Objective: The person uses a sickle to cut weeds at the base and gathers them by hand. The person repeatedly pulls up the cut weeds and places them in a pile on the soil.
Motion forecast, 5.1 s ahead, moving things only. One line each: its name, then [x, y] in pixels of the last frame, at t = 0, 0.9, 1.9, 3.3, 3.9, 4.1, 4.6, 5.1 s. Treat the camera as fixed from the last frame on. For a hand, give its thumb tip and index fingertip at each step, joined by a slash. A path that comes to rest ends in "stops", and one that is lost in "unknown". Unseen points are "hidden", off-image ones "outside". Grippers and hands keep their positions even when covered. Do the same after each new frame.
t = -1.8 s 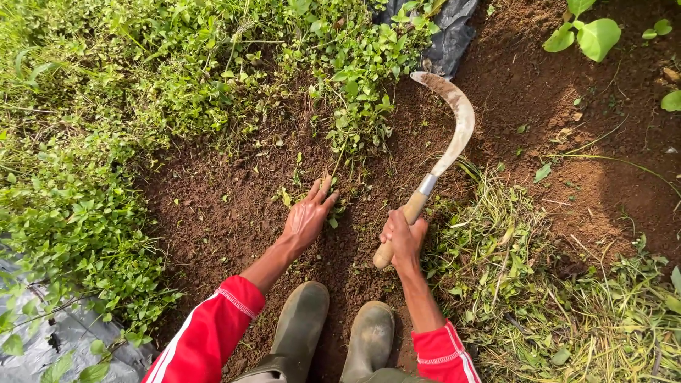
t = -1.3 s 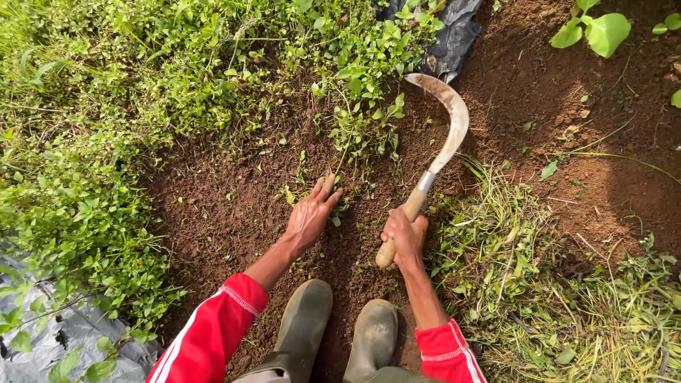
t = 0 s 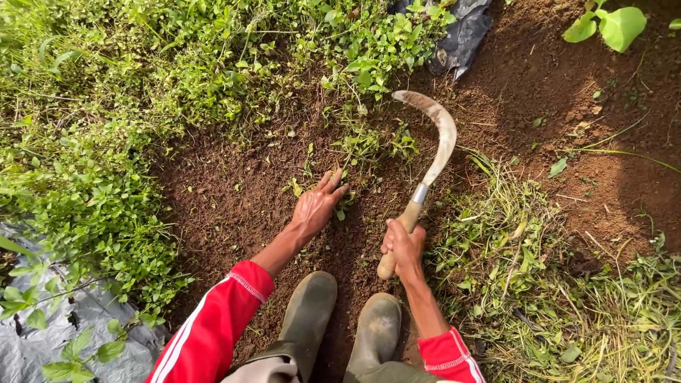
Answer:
sickle with wooden handle: [422, 191] [427, 191] [424, 182] [423, 180] [410, 184] [377, 218] [379, 230] [370, 233]
small bunch of green weeds: [360, 147] [360, 147] [360, 147] [360, 147] [360, 147] [353, 172] [339, 170] [322, 166]
left hand: [318, 200]/[344, 190] [319, 201]/[343, 190] [319, 202]/[345, 190] [318, 201]/[342, 190] [317, 200]/[343, 190] [316, 196]/[344, 189] [323, 191]/[348, 183] [320, 187]/[342, 178]
right hand: [389, 222]/[387, 227] [392, 221]/[390, 226] [389, 214]/[389, 215] [392, 216]/[393, 213] [384, 223]/[383, 220] [367, 259]/[367, 258] [367, 269]/[368, 269] [359, 274]/[360, 270]

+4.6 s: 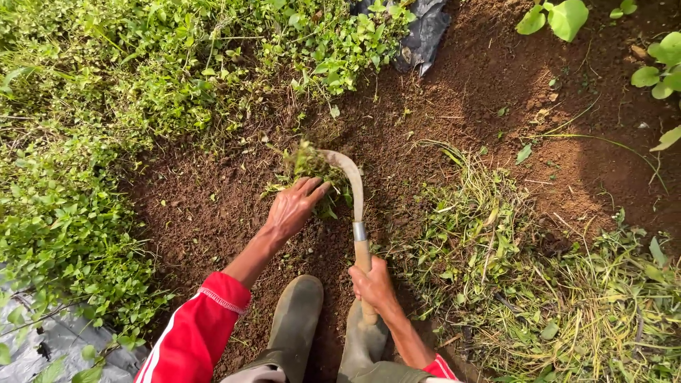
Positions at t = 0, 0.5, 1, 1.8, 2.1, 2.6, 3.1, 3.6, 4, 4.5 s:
sickle with wooden handle: [360, 229] [351, 233] [383, 210] [391, 173] [379, 163] [384, 155] [380, 162] [375, 163] [383, 159] [384, 164]
small bunch of green weeds: [312, 172] [298, 169] [295, 153] stops
left hand: [301, 195]/[326, 185] [297, 191]/[319, 180] [299, 194]/[303, 157] [279, 169]/[304, 136] [278, 172]/[303, 138] [288, 168]/[310, 148] [304, 173]/[305, 158] [292, 173]/[313, 159] [284, 177]/[308, 154] [282, 178]/[308, 160]
right hand: [350, 269]/[351, 269] [343, 275]/[344, 271] [365, 249]/[365, 247] [369, 213]/[369, 216] [358, 200]/[357, 205] [363, 190]/[365, 196] [364, 192]/[361, 204] [358, 195]/[357, 204] [360, 188]/[358, 195] [362, 192]/[358, 201]

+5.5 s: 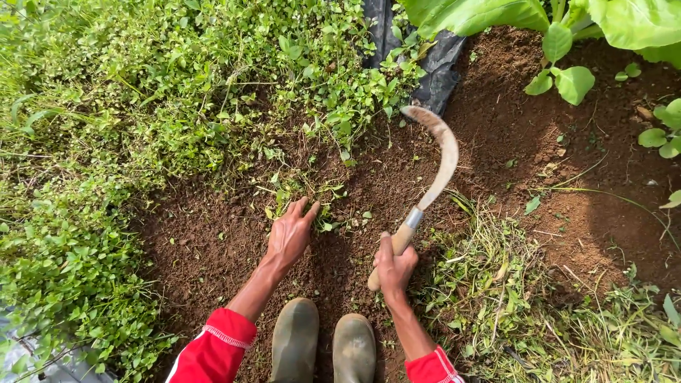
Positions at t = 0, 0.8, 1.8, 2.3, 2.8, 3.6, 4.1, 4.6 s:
sickle with wooden handle: [416, 216] [409, 212] [425, 212] [431, 204] [427, 200] [415, 214] [431, 198] [433, 192]
right hand: [384, 237]/[380, 243] [380, 235]/[378, 242] [389, 233]/[387, 240] [394, 225]/[391, 231] [389, 224]/[385, 237] [380, 238]/[377, 250] [392, 219]/[388, 221] [394, 212]/[390, 219]

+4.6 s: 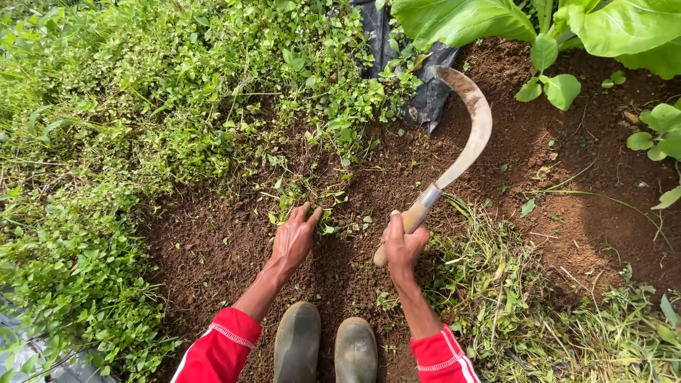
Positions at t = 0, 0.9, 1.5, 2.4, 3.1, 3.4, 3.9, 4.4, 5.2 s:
sickle with wooden handle: [431, 194] [426, 196] [405, 188] [401, 185] [399, 203] [380, 200] [372, 213] [383, 220] [377, 207]
right hand: [394, 214]/[390, 221] [390, 218]/[388, 219] [379, 216]/[375, 220] [375, 212]/[372, 215] [375, 227]/[373, 227] [362, 232]/[360, 234] [352, 245]/[353, 249] [359, 250]/[359, 254] [357, 241]/[356, 244]

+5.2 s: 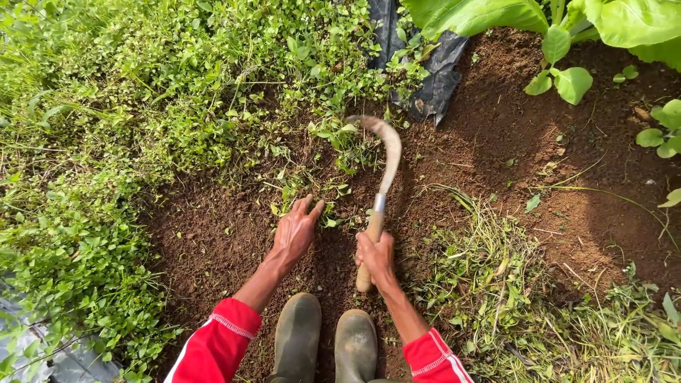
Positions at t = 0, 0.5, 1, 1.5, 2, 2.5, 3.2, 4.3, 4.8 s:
sickle with wooden handle: [380, 201] [390, 210] [390, 218] [406, 222] [416, 215] [412, 215] [398, 207] [393, 217] [399, 210]
right hand: [358, 235]/[357, 238] [364, 242]/[364, 247] [364, 249]/[363, 256] [375, 250]/[373, 253] [384, 242]/[382, 245] [379, 242]/[378, 246] [371, 241]/[373, 240] [367, 246]/[365, 251] [370, 239]/[368, 242]

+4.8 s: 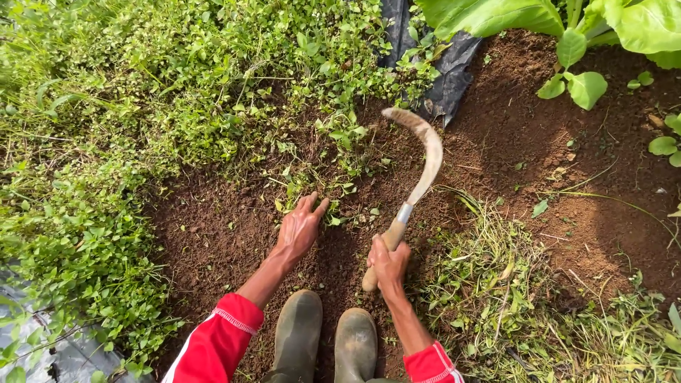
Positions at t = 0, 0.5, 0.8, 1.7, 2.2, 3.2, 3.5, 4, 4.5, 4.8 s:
sickle with wooden handle: [405, 211] [411, 201] [381, 206] [377, 202] [393, 210] [404, 221] [398, 241] [375, 250] [393, 224] [421, 199]
right hand: [375, 238]/[373, 241] [378, 228]/[377, 230] [360, 238]/[358, 241] [357, 236]/[356, 236] [365, 242]/[365, 243] [384, 258]/[384, 258] [379, 278]/[379, 277] [368, 290]/[368, 289] [374, 261]/[373, 260] [386, 229]/[388, 229]

